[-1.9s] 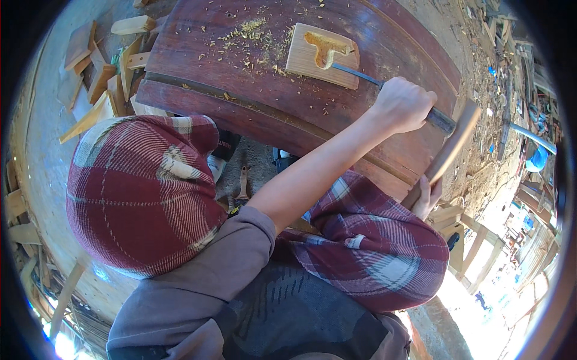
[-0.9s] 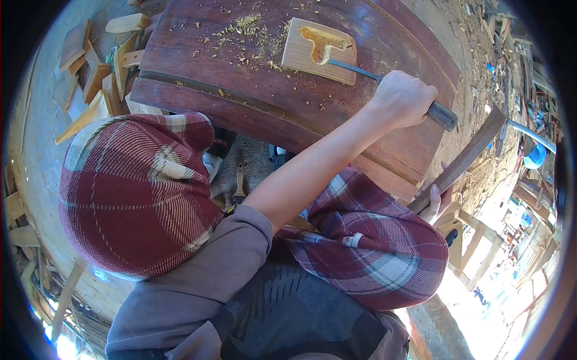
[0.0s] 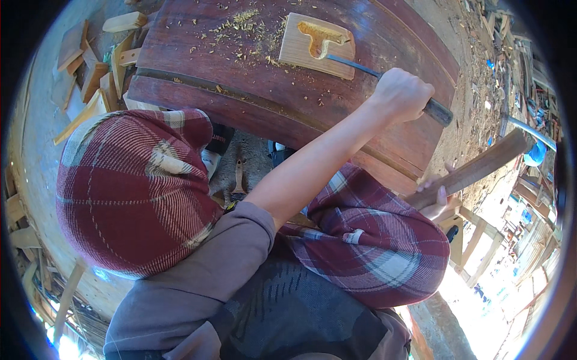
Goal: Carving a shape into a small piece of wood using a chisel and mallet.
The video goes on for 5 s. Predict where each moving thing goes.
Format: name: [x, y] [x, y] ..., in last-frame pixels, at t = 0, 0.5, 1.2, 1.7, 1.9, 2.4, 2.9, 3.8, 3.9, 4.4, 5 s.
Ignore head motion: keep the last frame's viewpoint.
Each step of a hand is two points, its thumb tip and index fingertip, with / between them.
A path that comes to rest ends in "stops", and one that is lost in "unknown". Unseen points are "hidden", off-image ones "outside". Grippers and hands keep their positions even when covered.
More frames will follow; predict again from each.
metal chisel with dark handle: [379, 76] [368, 76] [367, 69] [379, 75] [380, 72] [380, 73] [377, 69] [367, 58] [376, 62] [374, 58] [376, 55]
long wooden stick mallet: [468, 174] [425, 139] [433, 144] [442, 146] [440, 145] [438, 147] [448, 162] [433, 133] [444, 144] [440, 138] [456, 154]
left hand: [420, 106]/[418, 99] [403, 100]/[402, 98] [402, 94]/[402, 91] [415, 104]/[414, 100] [415, 101]/[415, 97] [415, 101]/[415, 96] [411, 96]/[410, 92] [405, 82]/[404, 77] [415, 87]/[414, 82] [411, 84]/[412, 79] [413, 76]/[414, 74]
right hand: [438, 183]/[443, 165] [402, 154]/[401, 150] [407, 155]/[406, 150] [419, 165]/[414, 156] [417, 165]/[413, 156] [407, 159]/[409, 156] [430, 169]/[424, 157] [410, 154]/[407, 148] [421, 161]/[416, 153] [417, 164]/[411, 154] [431, 172]/[427, 159]

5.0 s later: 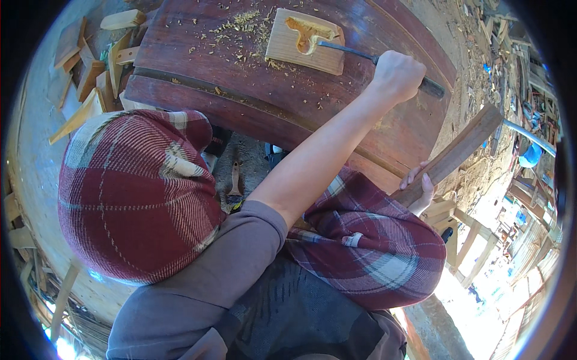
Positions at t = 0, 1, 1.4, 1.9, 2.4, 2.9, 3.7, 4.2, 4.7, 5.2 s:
long wooden stick mallet: [452, 158] [451, 159] [452, 158] [454, 158] [451, 154] [458, 172] [454, 164] [446, 153] [438, 148] [444, 149]
left hand: [412, 82]/[412, 80] [411, 80]/[410, 75] [400, 86]/[399, 84] [408, 80]/[407, 79] [410, 86]/[412, 84] [411, 86]/[412, 83] [411, 80]/[412, 77] [413, 83]/[414, 79] [400, 84]/[400, 80] [415, 84]/[418, 80]
right hand: [427, 176]/[423, 163] [424, 180]/[423, 167] [424, 181]/[423, 168] [424, 183]/[423, 169] [420, 182]/[420, 169] [427, 185]/[429, 170] [432, 173]/[429, 165] [419, 171]/[418, 161] [410, 161]/[412, 150] [416, 169]/[416, 159]

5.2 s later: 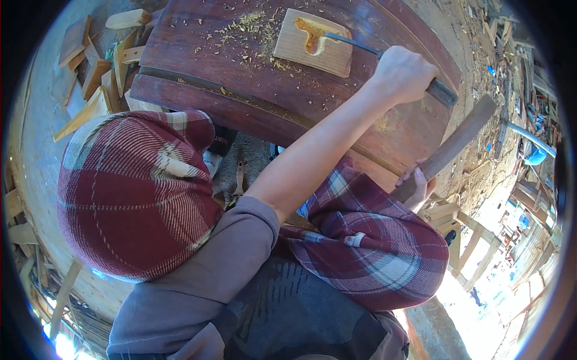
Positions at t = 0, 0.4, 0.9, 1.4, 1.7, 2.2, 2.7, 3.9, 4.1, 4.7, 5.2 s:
metal chisel with dark handle: [380, 54] [380, 59] [380, 61] [378, 62] [378, 61] [376, 59] [374, 60] [372, 63] [375, 61] [361, 56] outside
long wooden stick mallet: [449, 150] [446, 145] [447, 148] [446, 147] [447, 148] [445, 149] [435, 143] [442, 144] [463, 171] [427, 134] [367, 134]
left hand: [420, 85]/[423, 81] [419, 88]/[424, 83] [417, 92]/[423, 87] [416, 93]/[421, 87] [416, 91]/[421, 87] [417, 84]/[418, 82] [408, 83]/[413, 79] [407, 95]/[414, 90] [411, 94]/[419, 89] [394, 86]/[400, 79] outside
right hand: [420, 170]/[421, 161] [415, 167]/[416, 159] [417, 170]/[418, 160] [416, 170]/[418, 161] [417, 171]/[417, 161] [418, 168]/[422, 156] [416, 161]/[412, 154] [416, 168]/[415, 162] [437, 180]/[435, 171] [402, 159]/[403, 153] [364, 181]/[370, 163]

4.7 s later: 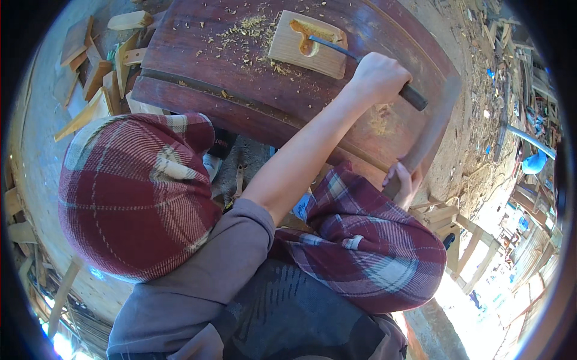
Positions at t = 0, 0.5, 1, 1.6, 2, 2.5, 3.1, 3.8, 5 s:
metal chisel with dark handle: [362, 60] [295, 1] outside [391, 69] [392, 72] [389, 71] [392, 71] [393, 64] [381, 65]
long wooden stick mallet: [426, 139] [367, 138] [354, 122] [390, 149] [405, 151] [405, 149] [433, 157] [435, 159] [437, 153]
small carved wooden block: [308, 44] [308, 44] [318, 49] [332, 64] stops
left hand: [394, 90]/[400, 84] outside outside [432, 93]/[439, 81] [430, 102]/[436, 92] [426, 97]/[431, 87] [426, 87]/[428, 85] [429, 77]/[430, 72] [414, 79]/[416, 79]
right hand: [402, 163]/[402, 158] [364, 186]/[370, 167] [354, 172]/[360, 152] [378, 161]/[381, 150] [393, 167]/[395, 156] [392, 169]/[394, 159] [415, 176]/[418, 169] [415, 178]/[418, 173] [421, 155]/[416, 150]

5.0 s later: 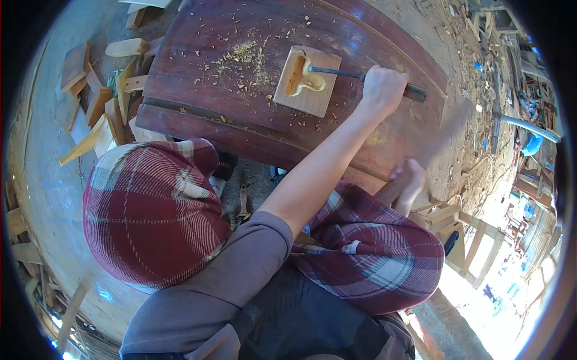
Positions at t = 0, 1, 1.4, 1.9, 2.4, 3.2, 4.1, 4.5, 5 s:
metal chisel with dark handle: [364, 77] [365, 84] [356, 96] [347, 100] [355, 98] hidden hidden hidden hidden
long wooden stick mallet: [426, 155] [389, 124] [386, 118] [385, 116] [385, 127] [390, 129] [392, 129] [393, 138] [393, 138]
left hand: [397, 87]/[399, 87] [383, 93]/[381, 86] [370, 111]/[373, 105] [365, 127]/[360, 107] [375, 122]/[362, 102] [340, 123]/[331, 111] [340, 120]/[348, 114] [331, 111]/[351, 97] [334, 113]/[353, 101]
right hand: [411, 159]/[406, 154] [368, 150]/[389, 150] [364, 140]/[388, 139] [359, 134]/[384, 133] [358, 137]/[384, 135] [364, 132]/[388, 134] [364, 135]/[387, 137] [393, 139]/[386, 138] [436, 239]/[440, 243]

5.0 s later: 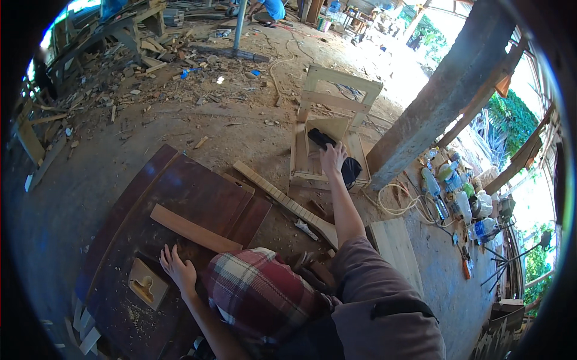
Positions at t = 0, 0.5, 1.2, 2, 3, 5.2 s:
black phone-like device: [322, 139] [301, 142] [321, 135] stops
right hand: [322, 151]/[328, 145] [301, 152]/[305, 147] [257, 174]/[267, 152] [228, 315]/[198, 287] [233, 313]/[206, 293] [233, 306]/[208, 290]

